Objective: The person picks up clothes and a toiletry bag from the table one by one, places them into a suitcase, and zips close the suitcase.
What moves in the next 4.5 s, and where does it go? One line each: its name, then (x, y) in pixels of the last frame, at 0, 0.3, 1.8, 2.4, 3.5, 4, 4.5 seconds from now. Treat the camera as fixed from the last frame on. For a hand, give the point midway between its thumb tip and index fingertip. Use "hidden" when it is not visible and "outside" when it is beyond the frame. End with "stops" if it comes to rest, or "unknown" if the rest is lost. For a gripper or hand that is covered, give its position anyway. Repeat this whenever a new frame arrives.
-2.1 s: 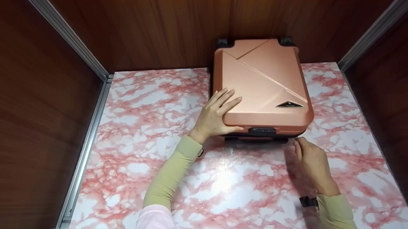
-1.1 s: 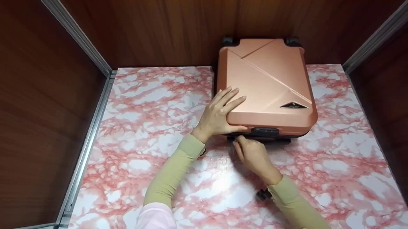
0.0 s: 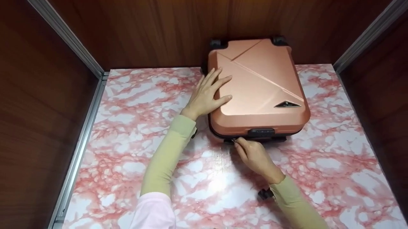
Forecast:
rose-gold hard-shell suitcase: (257, 89) (255, 90) (226, 98) (224, 93) (223, 80) stops
left hand: (235, 85) (232, 89) (233, 123) (221, 114) unknown
right hand: (239, 143) (244, 145) (282, 122) (283, 109) (278, 93) (278, 98) (281, 109)

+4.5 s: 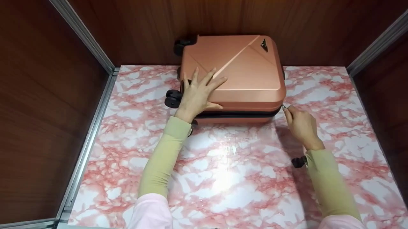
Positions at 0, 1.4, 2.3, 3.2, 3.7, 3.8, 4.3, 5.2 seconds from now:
right hand: (290, 112) (284, 110) (275, 118) (244, 123) (222, 123) (218, 123) (220, 116) (230, 121)

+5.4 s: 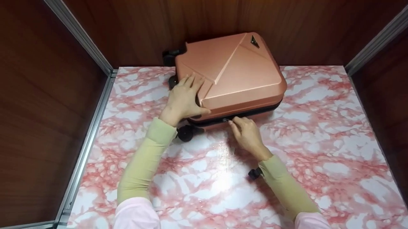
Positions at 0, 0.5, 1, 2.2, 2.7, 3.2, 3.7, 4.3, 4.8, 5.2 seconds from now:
rose-gold hard-shell suitcase: (229, 80) (230, 84) (224, 89) (220, 88) (220, 88) (220, 88) (223, 86) (226, 85) (228, 84) (229, 84)
left hand: (210, 93) (219, 104) (232, 118) (224, 110) (222, 110) (220, 107) (225, 106) (232, 104) (237, 102) (239, 102)
right hand: (234, 122) (252, 123) (265, 111) (265, 106) (267, 112) (264, 122) (267, 128) (271, 131) (270, 134) (266, 136)

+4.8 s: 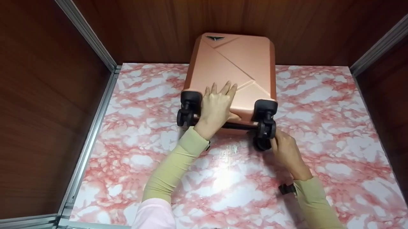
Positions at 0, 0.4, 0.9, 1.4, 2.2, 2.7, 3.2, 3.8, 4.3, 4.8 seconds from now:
rose-gold hard-shell suitcase: (232, 82) (233, 82) (233, 82) (234, 82) (233, 81) (232, 81) (229, 87) (227, 90) stops
left hand: (241, 101) (242, 100) (243, 100) (241, 100) (208, 76) (209, 84) (219, 100) (236, 115) (239, 116) (240, 114)
right hand: (273, 133) (269, 135) (247, 133) (242, 132) (244, 133) (256, 128) (273, 117) (284, 101) stops

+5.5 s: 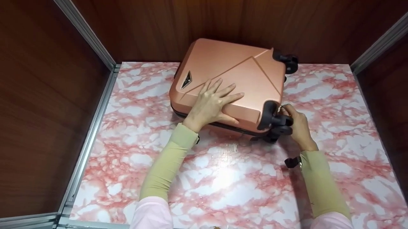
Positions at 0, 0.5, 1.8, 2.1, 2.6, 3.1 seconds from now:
left hand: (244, 107) (245, 103) (243, 102) (243, 102) (244, 102) (249, 99)
right hand: (284, 108) (281, 119) (279, 129) (276, 131) (265, 135) (261, 130)

